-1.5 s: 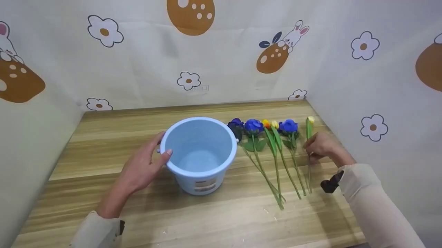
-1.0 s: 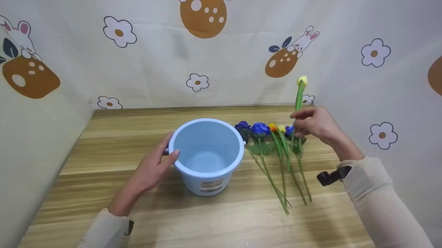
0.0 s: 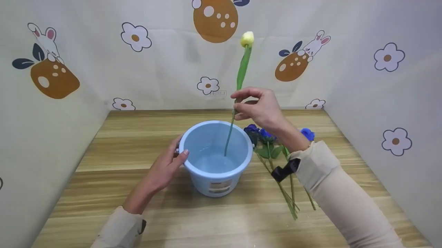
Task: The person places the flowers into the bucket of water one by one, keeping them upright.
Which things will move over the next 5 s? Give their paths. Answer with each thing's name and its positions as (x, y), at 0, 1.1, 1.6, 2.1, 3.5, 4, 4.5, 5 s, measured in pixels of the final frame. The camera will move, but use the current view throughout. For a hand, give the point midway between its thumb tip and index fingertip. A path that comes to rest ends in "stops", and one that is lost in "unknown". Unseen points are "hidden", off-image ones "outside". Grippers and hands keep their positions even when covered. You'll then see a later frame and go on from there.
pale yellow tulip: (238, 94) (204, 119) (197, 127) (194, 133) (187, 137) stops
right hand: (230, 104) (199, 133) (194, 144) (192, 153) (192, 163) (196, 161) (209, 148) (229, 134)

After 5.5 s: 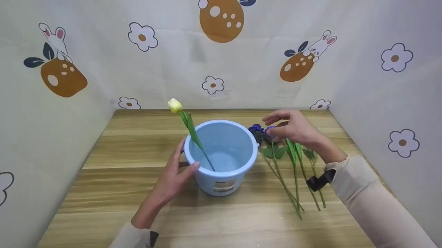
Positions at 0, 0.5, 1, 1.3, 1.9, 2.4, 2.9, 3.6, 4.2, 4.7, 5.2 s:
blue rose: (313, 163) (313, 163) (313, 163) (313, 163) (313, 163) (304, 156) (305, 157) (311, 157) (311, 149) (306, 143) (298, 143)
right hand: (263, 129) (290, 143) (298, 150) (302, 153) (308, 163) (308, 166) (309, 167) (315, 165) (312, 155) (305, 150) (298, 144)

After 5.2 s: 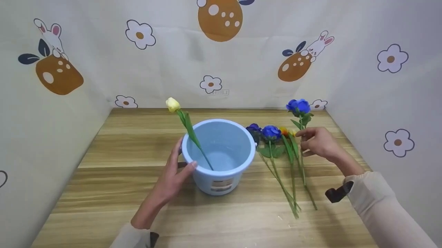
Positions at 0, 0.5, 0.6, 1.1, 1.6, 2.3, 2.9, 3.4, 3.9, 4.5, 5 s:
blue rose: (301, 139) (291, 131) (289, 130) (281, 126) (275, 120) (265, 114) (258, 110) (248, 114) (241, 117) (235, 120) (230, 122)
right hand: (295, 143) (285, 136) (283, 134) (274, 130) (268, 124) (259, 116) (251, 114) (241, 118) (233, 123) (227, 130) (223, 134)

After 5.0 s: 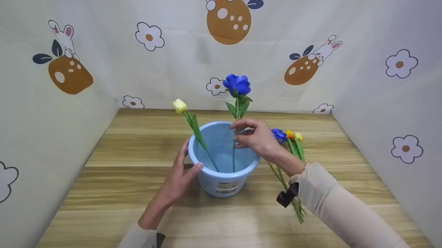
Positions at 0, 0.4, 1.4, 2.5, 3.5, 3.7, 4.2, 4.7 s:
blue rose: (236, 125) (230, 126) (220, 132) (214, 136) stops
right hand: (229, 136) (224, 140) (215, 146) (210, 153) (209, 158) (209, 157) (216, 150) (225, 143)

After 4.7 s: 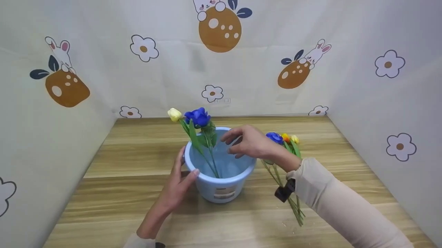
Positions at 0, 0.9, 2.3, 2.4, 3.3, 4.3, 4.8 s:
right hand: (221, 149) (245, 136) (262, 140) (263, 140) (274, 150) (284, 158) (291, 162)

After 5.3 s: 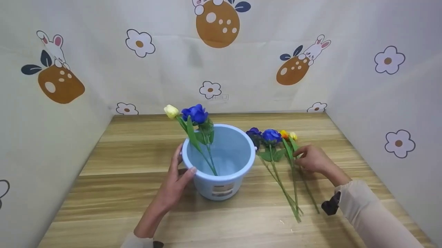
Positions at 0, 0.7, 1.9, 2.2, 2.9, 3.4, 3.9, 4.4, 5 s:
yellow tulip with pink streaks: (300, 168) (301, 167) (301, 170) (307, 167) (310, 169) (310, 169) (306, 160) (300, 149) (284, 136)
right hand: (291, 162) (295, 167) (299, 170) (303, 169) (305, 171) (304, 172) (302, 164) (294, 154) (278, 142)

